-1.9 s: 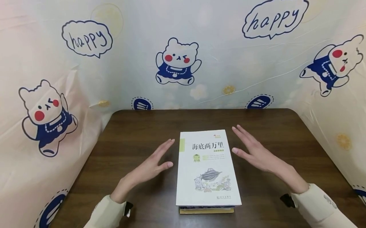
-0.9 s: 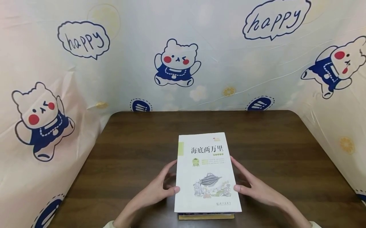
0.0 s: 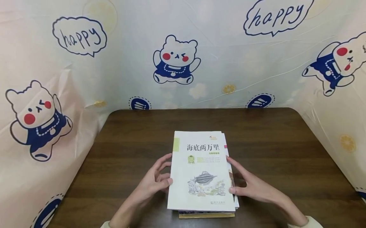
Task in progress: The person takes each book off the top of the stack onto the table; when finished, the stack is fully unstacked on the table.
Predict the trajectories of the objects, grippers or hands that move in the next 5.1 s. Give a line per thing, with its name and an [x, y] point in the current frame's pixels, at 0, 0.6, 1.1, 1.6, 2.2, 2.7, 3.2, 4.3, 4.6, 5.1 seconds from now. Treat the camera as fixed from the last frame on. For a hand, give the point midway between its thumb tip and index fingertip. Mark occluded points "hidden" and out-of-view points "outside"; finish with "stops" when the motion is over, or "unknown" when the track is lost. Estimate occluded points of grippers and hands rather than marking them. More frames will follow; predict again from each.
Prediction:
white book with submarine drawing: [200, 168] [200, 167] [200, 165] [190, 159] [160, 139] [141, 124] [139, 126] [128, 128] stops
left hand: [168, 167] [172, 170] [174, 169] [165, 163] [137, 141] [116, 125] [116, 124] [106, 128] stops

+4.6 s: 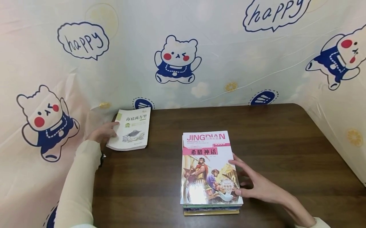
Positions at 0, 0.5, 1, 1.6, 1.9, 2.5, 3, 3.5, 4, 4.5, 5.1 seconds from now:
pink and white Greek mythology book: [210, 166] [210, 166] [210, 166] [210, 166] [210, 166] [209, 166] [209, 166] [206, 166] [201, 167] [200, 166] [195, 162]
left hand: [111, 130] [109, 129] [120, 122] [164, 149] [177, 165] [184, 175] [184, 175] [180, 176] [176, 173] [175, 173] [170, 170]

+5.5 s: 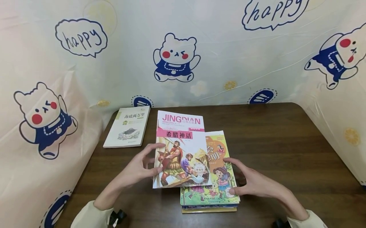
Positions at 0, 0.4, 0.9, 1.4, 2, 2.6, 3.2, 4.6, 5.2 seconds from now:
pink and white Greek mythology book: [181, 149] [170, 134] [165, 125] [159, 116] [158, 109] [161, 112] [164, 121] [163, 126] [163, 125]
left hand: [159, 158] [149, 144] [144, 131] [139, 121] [138, 113] [143, 114] [147, 122] [144, 124] [151, 120]

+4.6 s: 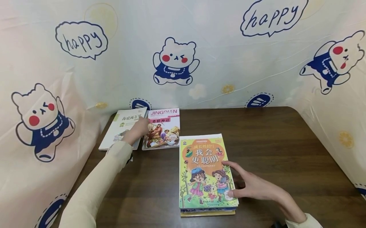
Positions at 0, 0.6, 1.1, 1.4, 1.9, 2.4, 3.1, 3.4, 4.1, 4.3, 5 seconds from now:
yellow-green children's book with cartoon girls: [207, 170] [207, 170] [207, 170] [207, 170] [207, 170] [207, 170] [207, 170] [207, 170] [207, 170] [205, 169] [200, 168]
left hand: [143, 126] [150, 122] [170, 150] [178, 165] [179, 170] [179, 170] [180, 171] stops

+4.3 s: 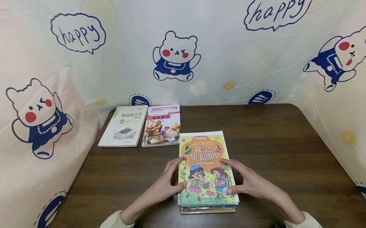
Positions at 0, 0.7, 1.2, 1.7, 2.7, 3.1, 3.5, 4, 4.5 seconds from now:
yellow-green children's book with cartoon girls: [206, 167] [201, 166] [201, 164] [200, 164] [199, 164] [193, 158] [188, 140] [185, 119] [190, 111]
left hand: [181, 170] [180, 171] [182, 169] [180, 164] [174, 169] [169, 161] [163, 143] [161, 123] [168, 112]

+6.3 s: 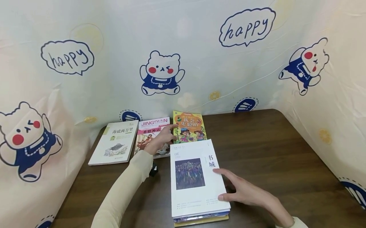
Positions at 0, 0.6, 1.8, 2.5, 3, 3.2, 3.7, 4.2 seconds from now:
white magazine with dark square picture: [198, 177] [198, 177] [198, 177] [198, 175] [200, 175] [201, 175] [203, 177] [207, 179]
left hand: [173, 131] [170, 132] [166, 165] [171, 184] [173, 186] [172, 186] [172, 188] [174, 189]
right hand: [211, 183] [210, 183] [210, 182] [209, 183] [212, 182] [213, 182] [217, 183] [222, 183]

